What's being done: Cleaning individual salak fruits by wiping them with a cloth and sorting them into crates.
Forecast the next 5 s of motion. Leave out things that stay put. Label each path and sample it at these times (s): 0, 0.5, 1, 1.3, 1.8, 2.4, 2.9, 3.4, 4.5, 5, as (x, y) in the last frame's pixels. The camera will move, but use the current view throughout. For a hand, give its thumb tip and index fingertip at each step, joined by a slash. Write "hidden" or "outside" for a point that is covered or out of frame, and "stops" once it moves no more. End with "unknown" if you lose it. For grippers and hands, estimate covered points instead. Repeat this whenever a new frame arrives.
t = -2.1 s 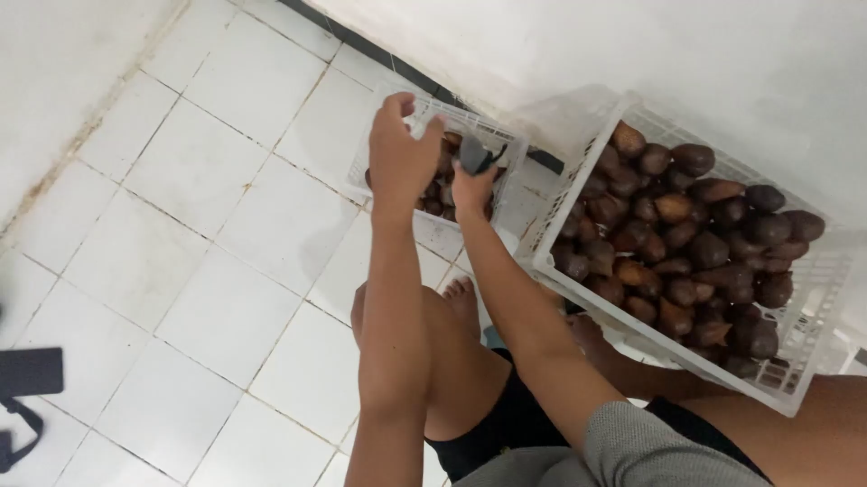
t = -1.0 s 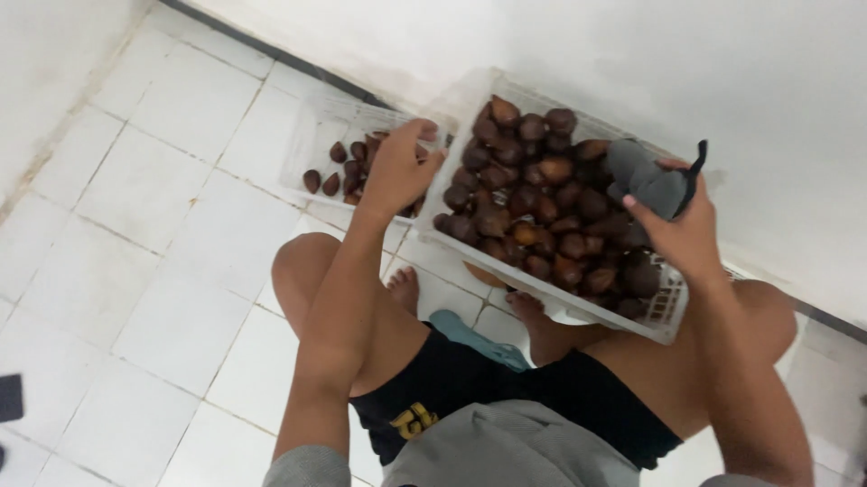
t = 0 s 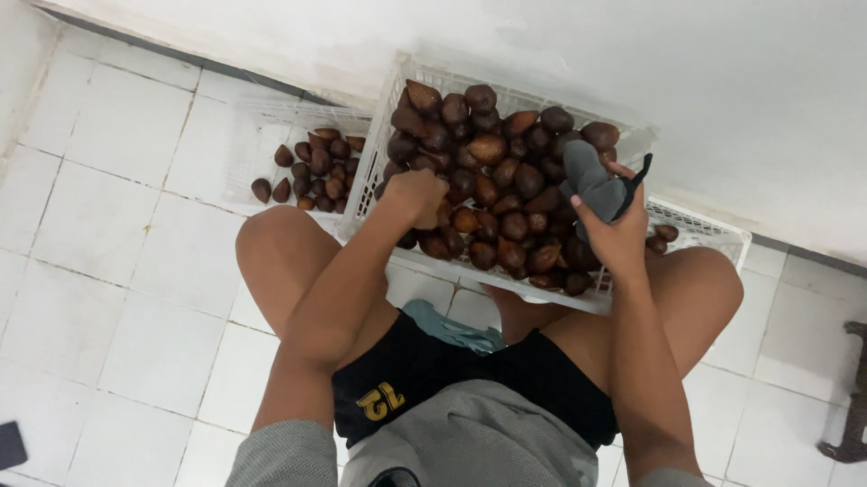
gray cloth with black trim: (596, 183) (552, 199) (547, 193) (587, 178) (551, 187) (580, 181) (578, 169) (549, 192) (544, 199) (550, 195)
brown salak fruit: (442, 210) (511, 183) (522, 181) (528, 177) (513, 189) (527, 185) (522, 185) (507, 201) stops
left hand: (429, 214)/(428, 205) (514, 198)/(501, 172) (528, 191)/(522, 160) (532, 197)/(533, 158) (528, 207)/(528, 164) (527, 205)/(531, 159) (523, 202)/(528, 160) (521, 218)/(521, 176) (508, 215)/(514, 176) (511, 218)/(521, 178)
right hand: (575, 193)/(613, 162) (536, 212)/(573, 169) (564, 191)/(573, 166) (587, 201)/(609, 170) (544, 214)/(566, 183) (575, 203)/(580, 179) (582, 180)/(578, 164) (539, 240)/(545, 211) (542, 218)/(537, 201) (542, 205)/(548, 191)

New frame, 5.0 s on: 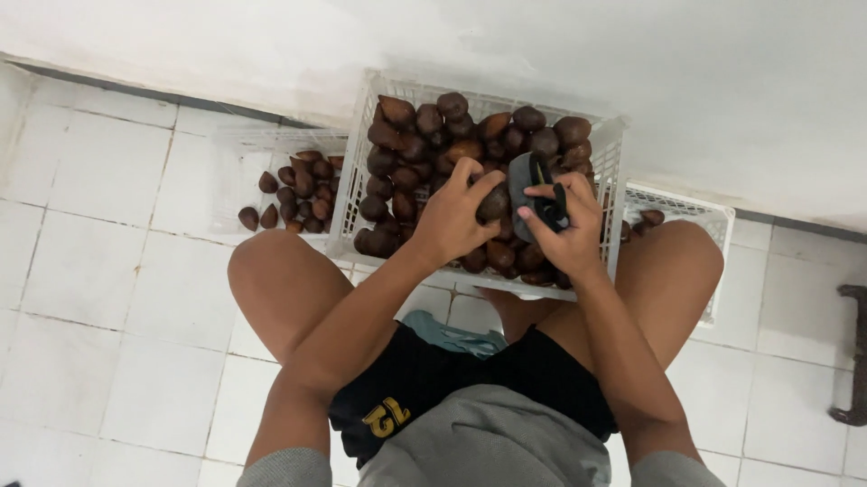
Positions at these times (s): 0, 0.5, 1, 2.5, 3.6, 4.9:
gray cloth with black trim: (530, 192) (526, 198) (509, 209) (566, 184) (505, 187) (514, 193)
brown salak fruit: (493, 203) (492, 204) (486, 221) (500, 189) (483, 203) (500, 210)
left hand: (495, 219)/(500, 178) (491, 222)/(497, 181) (499, 238)/(497, 204) (509, 212)/(501, 171) (508, 214)/(503, 192) (508, 223)/(498, 200)
right hand: (523, 203)/(527, 188) (506, 208)/(534, 171) (513, 210)/(506, 209) (590, 177)/(584, 172) (500, 204)/(500, 182) (514, 183)/(520, 175)

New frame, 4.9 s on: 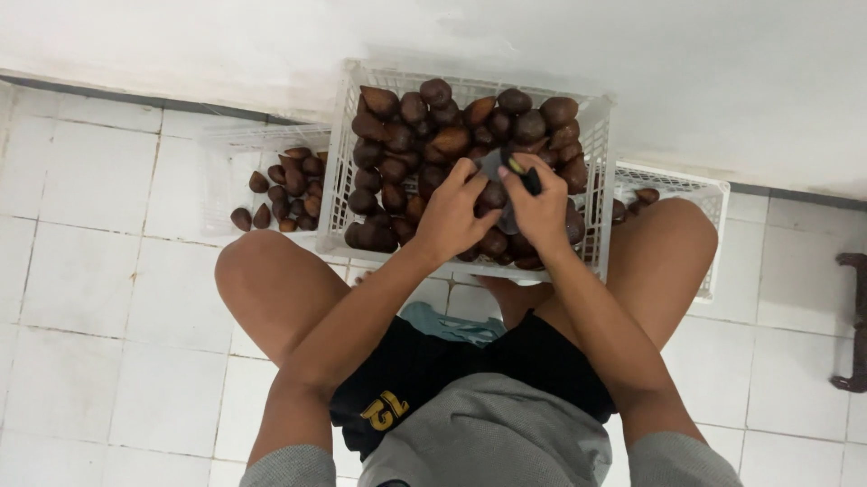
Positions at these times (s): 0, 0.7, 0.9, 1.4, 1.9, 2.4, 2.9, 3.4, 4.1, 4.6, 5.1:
gray cloth with black trim: (505, 179) (521, 185) (511, 187) (510, 186) (509, 184) (511, 182) (504, 180) (511, 178) (531, 179) (532, 189) (512, 182)
brown salak fruit: (492, 196) (497, 193) (492, 201) (492, 201) (490, 198) (490, 190) (488, 192) (491, 189) (498, 190) (484, 175) (486, 185)
left hand: (500, 209)/(489, 187) (504, 209)/(498, 175) (503, 213)/(493, 190) (502, 213)/(496, 189) (504, 211)/(497, 189) (500, 206)/(493, 173) (498, 209)/(495, 171) (494, 208)/(495, 165) (503, 211)/(508, 164) (488, 181)/(494, 155) (507, 204)/(502, 161)
right hand: (505, 168)/(510, 159) (525, 163)/(521, 154) (499, 180)/(504, 164) (501, 176)/(508, 170) (506, 174)/(511, 168) (505, 166)/(514, 157) (510, 174)/(510, 159) (522, 169)/(514, 152) (538, 165)/(539, 153) (549, 175)/(546, 163) (516, 201)/(509, 186)

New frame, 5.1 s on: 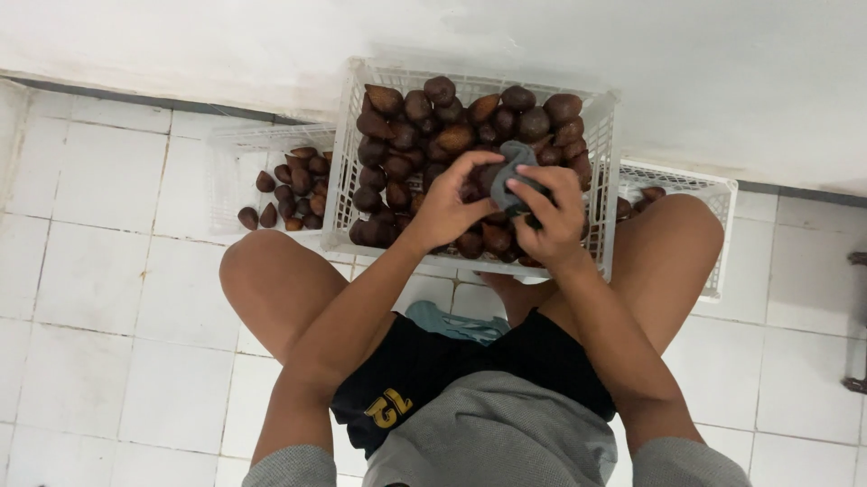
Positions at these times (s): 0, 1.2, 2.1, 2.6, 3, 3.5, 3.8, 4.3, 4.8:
gray cloth with black trim: (513, 176) (533, 184) (543, 177) (536, 182) (528, 167) (512, 172) (529, 163) (514, 166) (508, 180)
brown salak fruit: (488, 180) (477, 168) (502, 186) (494, 172) (487, 168) (482, 177) (500, 191) (497, 196) (487, 195)
left hand: (508, 199)/(504, 155) (465, 152)/(479, 153) (509, 198)/(505, 159) (480, 164)/(482, 161) (477, 166)/(484, 148) (494, 178)/(494, 155) (506, 195)/(506, 169) (503, 198)/(499, 171) (507, 198)/(509, 165)
right hand: (517, 195)/(510, 180) (555, 157)/(550, 152) (551, 164)/(553, 154) (566, 160)/(559, 162) (528, 179)/(553, 147) (508, 197)/(521, 175) (539, 165)/(553, 154) (528, 171)/(521, 162) (515, 195)/(511, 186)

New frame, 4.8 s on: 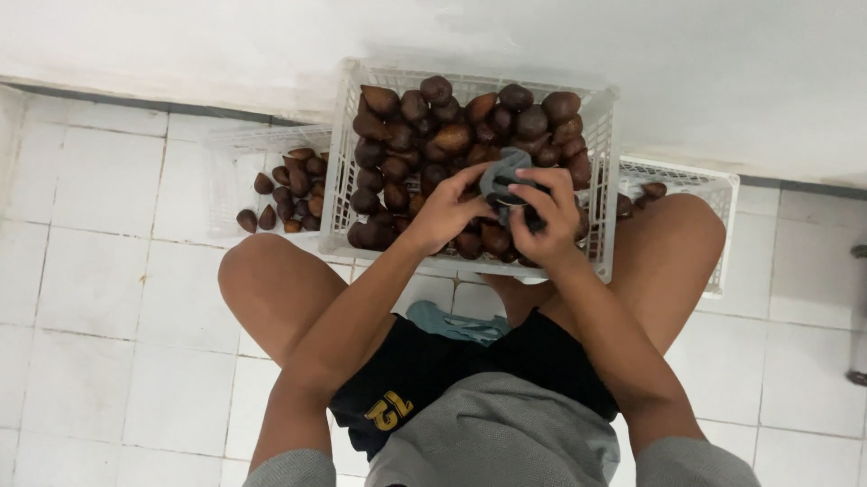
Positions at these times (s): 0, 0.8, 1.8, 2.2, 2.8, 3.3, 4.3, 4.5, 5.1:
gray cloth with black trim: (505, 181) (513, 165) (544, 171) (521, 174) (516, 184) (506, 183) (522, 185) (494, 191) (493, 188)
brown salak fruit: (485, 196) (494, 193) (494, 173) (496, 182) (492, 175) (483, 183) (485, 184) (476, 201) (476, 202)
left hand: (505, 199)/(507, 165) (506, 207)/(501, 179) (500, 183)/(494, 160) (499, 184)/(496, 171) (496, 187)/(483, 150) (499, 197)/(488, 161) (504, 191)/(497, 167) (489, 188)/(496, 169) (478, 186)/(498, 182)
right hand: (513, 196)/(508, 188) (516, 166)/(523, 156) (568, 170)/(579, 173) (532, 163)/(539, 158) (523, 175)/(532, 165) (514, 177)/(517, 171) (526, 176)/(535, 173) (496, 198)/(502, 184) (501, 193)/(497, 184)

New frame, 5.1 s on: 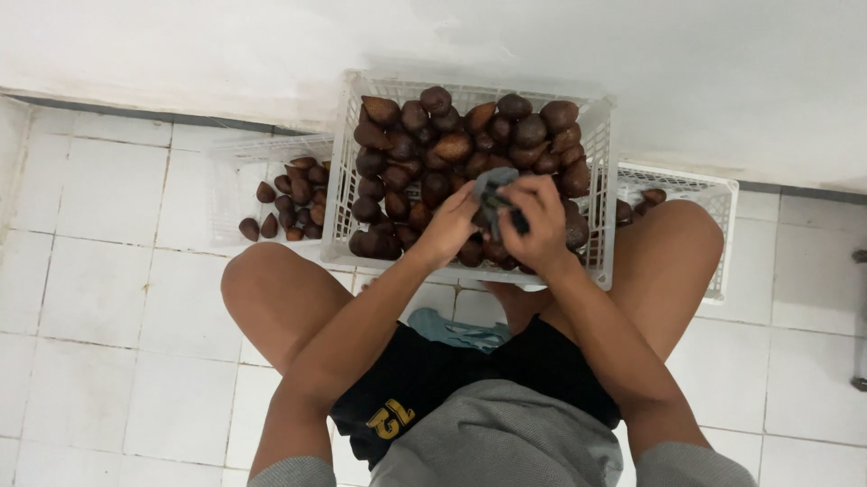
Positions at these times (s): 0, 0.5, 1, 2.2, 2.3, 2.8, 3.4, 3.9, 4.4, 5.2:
gray cloth with black trim: (496, 196) (530, 190) (520, 183) (515, 178) (517, 177) (517, 178) (526, 177) (521, 187) (505, 180) (492, 216)
brown salak fruit: (478, 210) (484, 198) (481, 205) (482, 216) (481, 219) (480, 218) (481, 212) (473, 193) (469, 192) (472, 179)
left hand: (481, 194)/(500, 190) (495, 192)/(499, 185) (478, 175)/(497, 194) (480, 181)/(493, 201) (483, 182)/(494, 210) (482, 179)/(490, 211) (490, 180)/(499, 197) (467, 169)/(484, 180) (458, 170)/(476, 164) (474, 181)/(467, 151)
right hand: (503, 201)/(500, 192) (542, 185)/(544, 185) (531, 202)/(515, 188) (515, 208)/(488, 198) (513, 211)/(487, 198) (515, 221)/(490, 198) (532, 190)/(508, 173) (534, 181)/(524, 161) (504, 202)/(485, 190) (498, 204)/(489, 183)

